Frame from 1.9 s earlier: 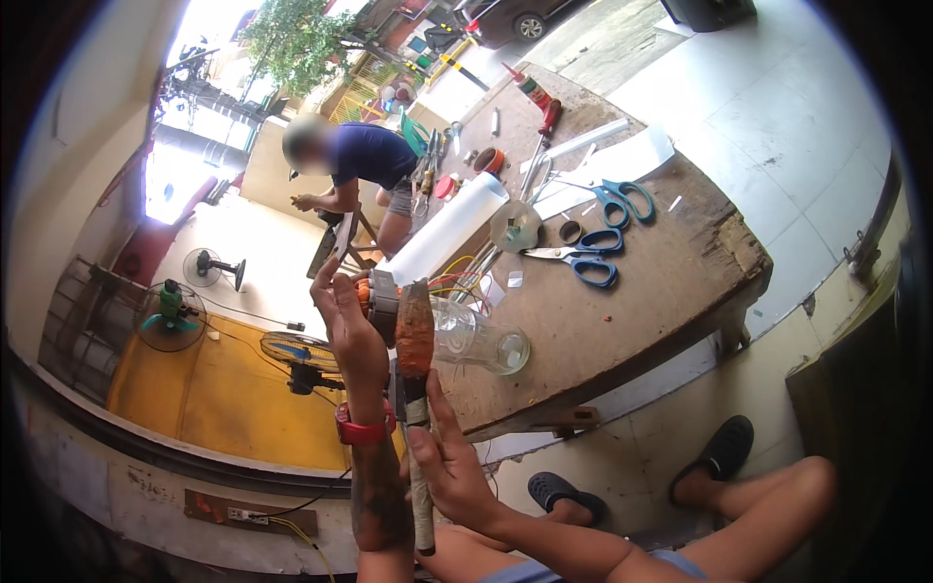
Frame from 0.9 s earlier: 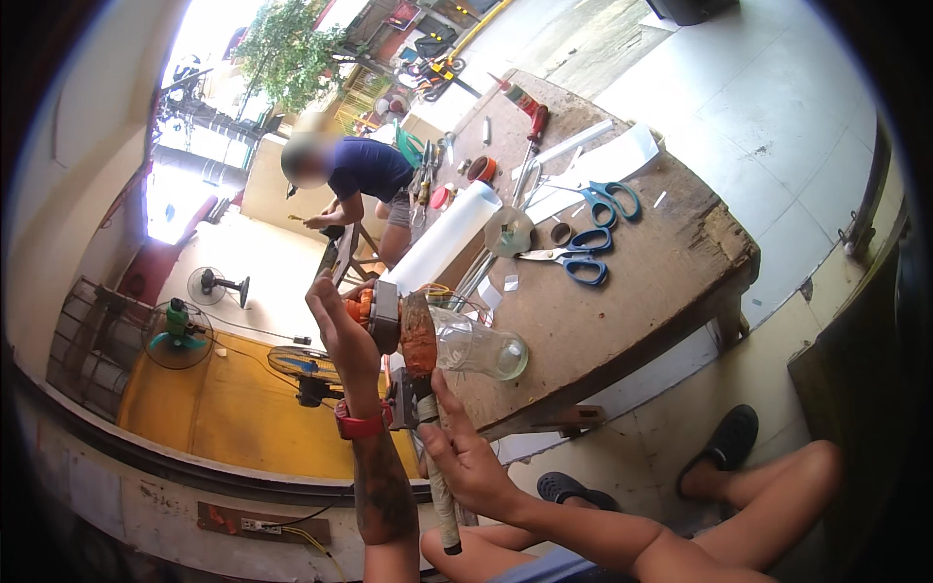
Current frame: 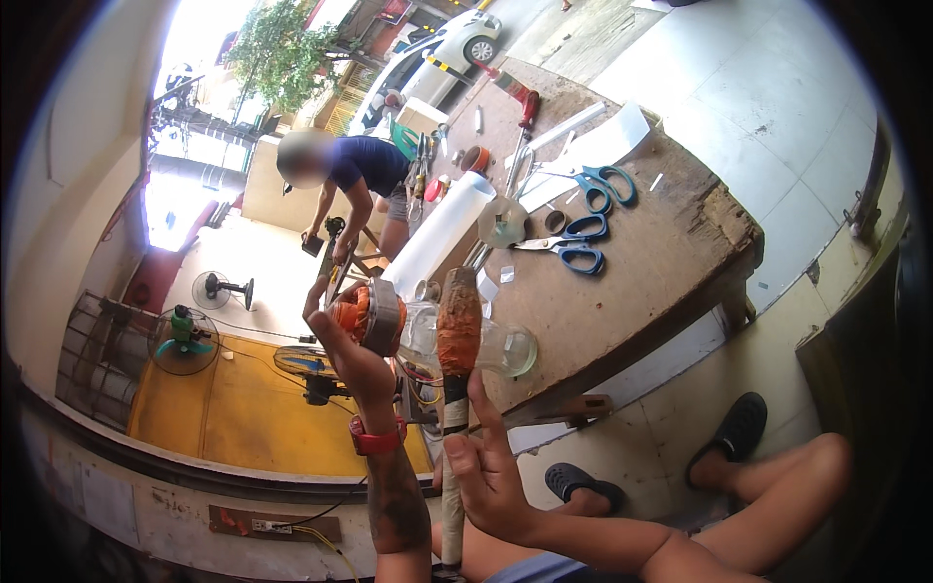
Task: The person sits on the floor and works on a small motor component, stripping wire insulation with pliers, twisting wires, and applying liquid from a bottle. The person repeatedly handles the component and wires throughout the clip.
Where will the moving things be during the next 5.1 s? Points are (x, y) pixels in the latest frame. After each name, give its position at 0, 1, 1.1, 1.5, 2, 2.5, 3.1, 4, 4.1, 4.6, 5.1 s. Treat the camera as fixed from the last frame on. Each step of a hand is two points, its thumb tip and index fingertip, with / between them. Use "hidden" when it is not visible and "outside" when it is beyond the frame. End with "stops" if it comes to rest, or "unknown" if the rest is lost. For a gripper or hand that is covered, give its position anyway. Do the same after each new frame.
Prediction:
copper-wound motor stator with wires: (372, 316) (374, 314) (376, 314) (389, 311) (402, 300) (346, 288) (299, 365) (508, 338) (510, 336) (513, 335) (508, 344)
orange-headed mallet with taped handle: (456, 405) (446, 403) (443, 408) (475, 402) (579, 179) (568, 190) stops
clear glass bottle with orange cap: (487, 345) (487, 345) (487, 345) (487, 345) (487, 345) (487, 345) (528, 151) (834, 517) (831, 515) (831, 513) hidden
left hand: (308, 317)/(323, 278) (317, 302)/(339, 275) (327, 294)/(334, 267) (375, 283)/(342, 246) (421, 332)/(384, 283) (370, 297)/(340, 274) (328, 379)/(294, 348) (520, 372)/(482, 320) (524, 367)/(484, 320) (530, 366)/(494, 323) (466, 383)/(466, 358)
right hand: (443, 443)/(459, 377) (436, 449)/(454, 380) (437, 449)/(459, 378) (471, 427)/(477, 359) (581, 199)/(584, 171) (549, 355)/(526, 276) (527, 256)/(545, 71) (803, 481)/(824, 473) (800, 481)/(820, 473) (803, 495)/(814, 490) (508, 380)/(511, 304)

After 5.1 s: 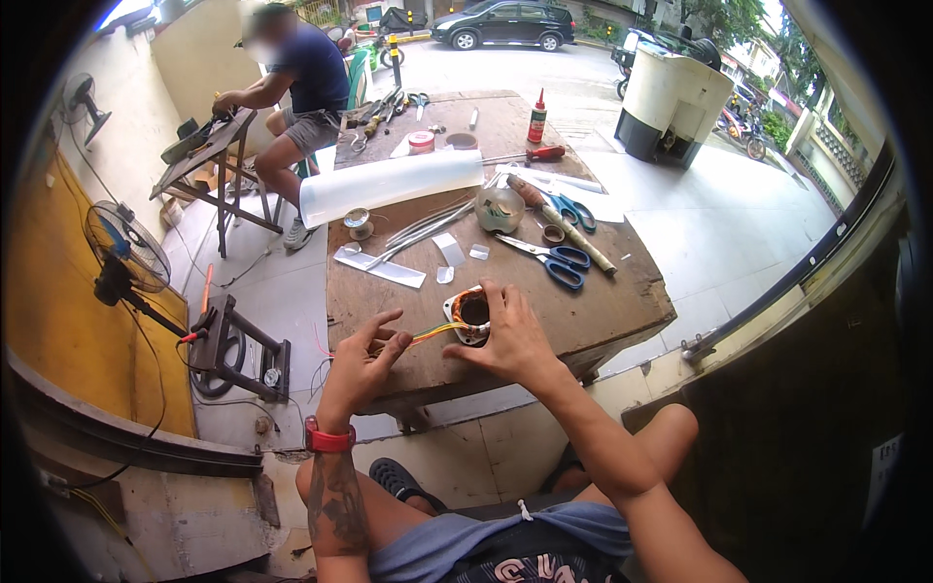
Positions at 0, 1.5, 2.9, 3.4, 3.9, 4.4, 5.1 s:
copper-wound motor stator with wires: (471, 315) (473, 316) (453, 332) (451, 339) (448, 338) (446, 318) (434, 352)
left hand: (408, 339)/(399, 313) (468, 342)/(467, 334) (469, 375)/(439, 300) (462, 370)/(446, 305) (465, 367)/(441, 303) (445, 351)/(437, 287) (376, 325)/(450, 321)
right hand: (448, 352)/(484, 280) (489, 333)/(483, 328) (478, 340)/(461, 317) (477, 367)/(470, 303) (474, 365)/(462, 305) (457, 367)/(463, 274) (437, 354)/(437, 315)

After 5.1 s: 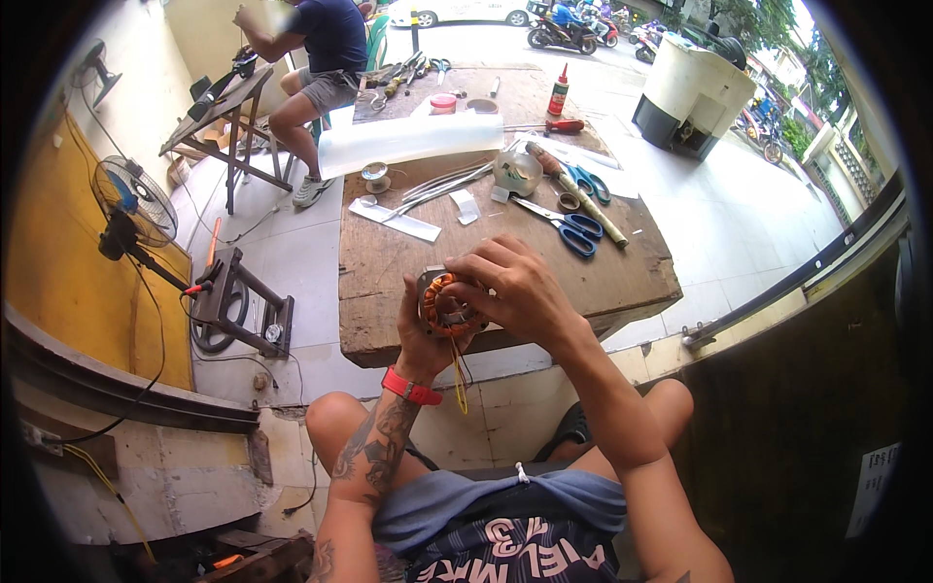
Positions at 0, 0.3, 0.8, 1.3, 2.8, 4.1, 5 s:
copper-wound motor stator with wires: (446, 303) (447, 301) (453, 280) (456, 251) (465, 248) stops
teal-handled scissors: (580, 175) (580, 175) (580, 175) (580, 175) (489, 345) (499, 277) (525, 270)
left hand: (390, 274)/(464, 274) (393, 273)/(461, 272) (409, 275)/(465, 266) (485, 271)/(452, 254) (427, 237)/(434, 235) (457, 271)/(460, 262) (448, 261)/(438, 236)
right hand: (450, 305)/(453, 266) (445, 301)/(455, 271) (440, 330)/(453, 292) (504, 308)/(501, 292) (476, 384)/(480, 377) (486, 317)/(519, 282) (496, 310)/(530, 283)

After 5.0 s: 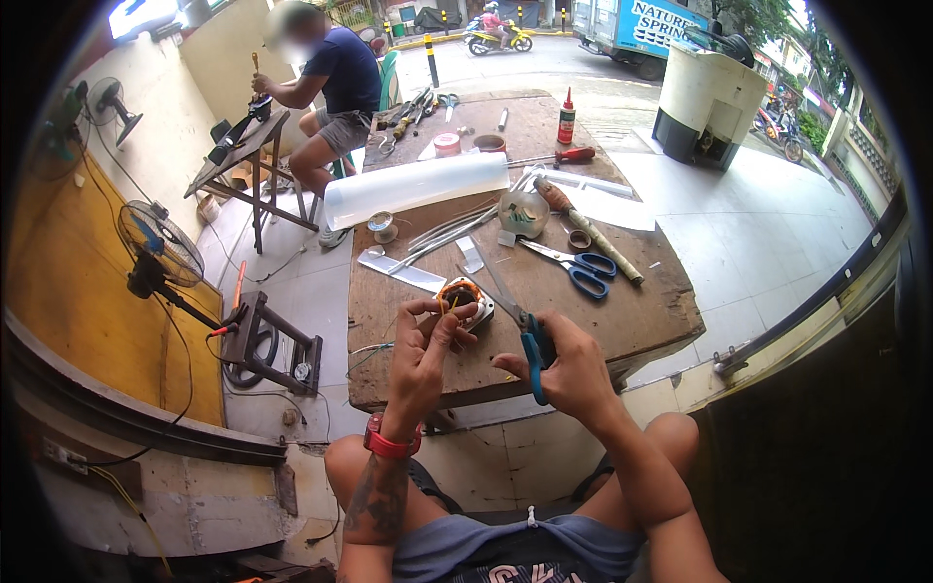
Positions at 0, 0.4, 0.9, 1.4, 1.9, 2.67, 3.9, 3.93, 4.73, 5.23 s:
teal-handled scissors: (525, 324) (502, 330) (492, 337) (529, 298) (436, 312) (535, 290) (495, 350) (495, 350) (479, 352) (490, 351)
left hand: (446, 317)/(437, 290) (455, 331)/(456, 316) (462, 332)/(452, 329) (444, 333)/(405, 294) (285, 425)/(295, 409) (335, 337)/(341, 316) (435, 342)/(438, 334) (436, 341)/(440, 334) (451, 351)/(434, 341) (428, 337)/(433, 325)
right hand: (495, 366)/(534, 334) (491, 369)/(528, 335) (474, 379)/(514, 352) (514, 324)/(531, 297) (471, 333)/(460, 299) (506, 330)/(524, 300) (476, 399)/(512, 349) (476, 397)/(512, 347) (463, 394)/(500, 365) (476, 395)/(514, 357)

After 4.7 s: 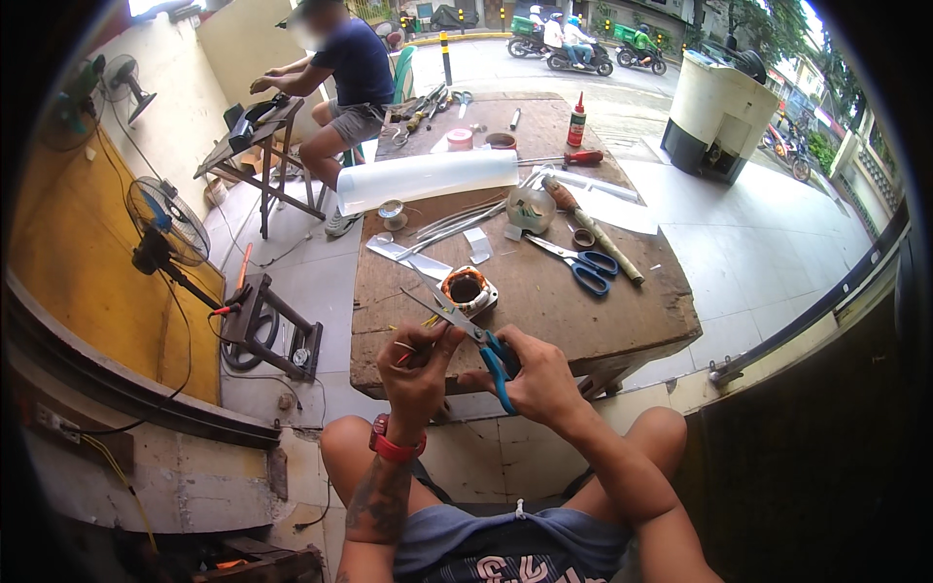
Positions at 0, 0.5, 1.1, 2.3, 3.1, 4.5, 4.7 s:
teal-handled scissors: (481, 338) (494, 337) (493, 332) (493, 333) (505, 318) (484, 345) (483, 336)
left hand: (455, 335)/(439, 324) (433, 320)/(438, 310) (448, 326)/(454, 320) (436, 323)/(433, 311) (450, 327)/(439, 319) (456, 338)/(444, 333) (456, 335)/(442, 337)
right hand: (464, 378)/(501, 353) (476, 379)/(515, 345) (480, 371)/(514, 335) (475, 374)/(514, 339) (475, 360)/(515, 342) (465, 385)/(501, 358) (462, 379)/(501, 356)

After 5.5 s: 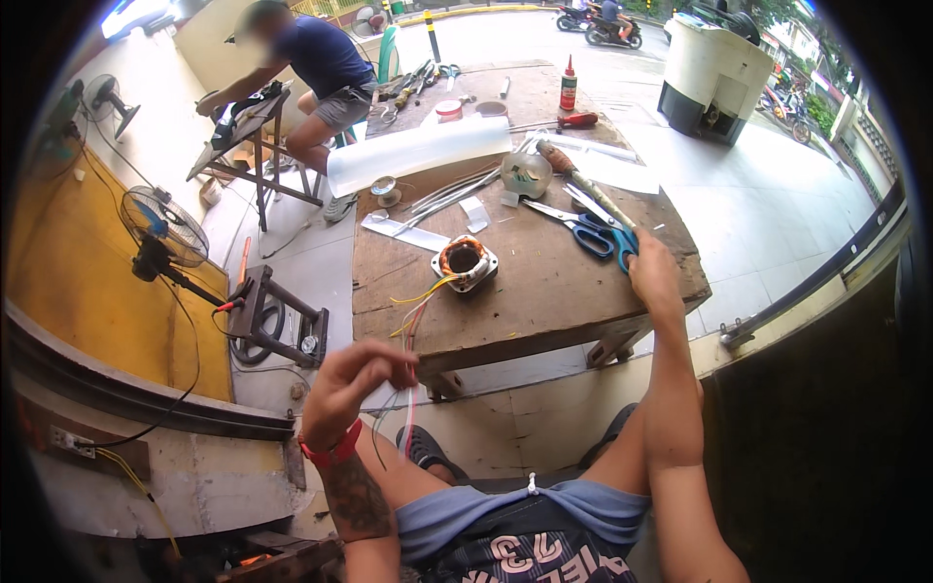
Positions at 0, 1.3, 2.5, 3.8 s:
copper-wound motor stator with wires: (465, 264) (465, 262) (456, 255) (474, 232)
left hand: (383, 362)/(413, 352) (434, 317)/(425, 314) (429, 302)/(434, 286) (421, 325)/(412, 312)
right hand: (634, 257)/(640, 235) (480, 298)/(483, 316) (452, 297)/(449, 281) (476, 268)/(493, 228)

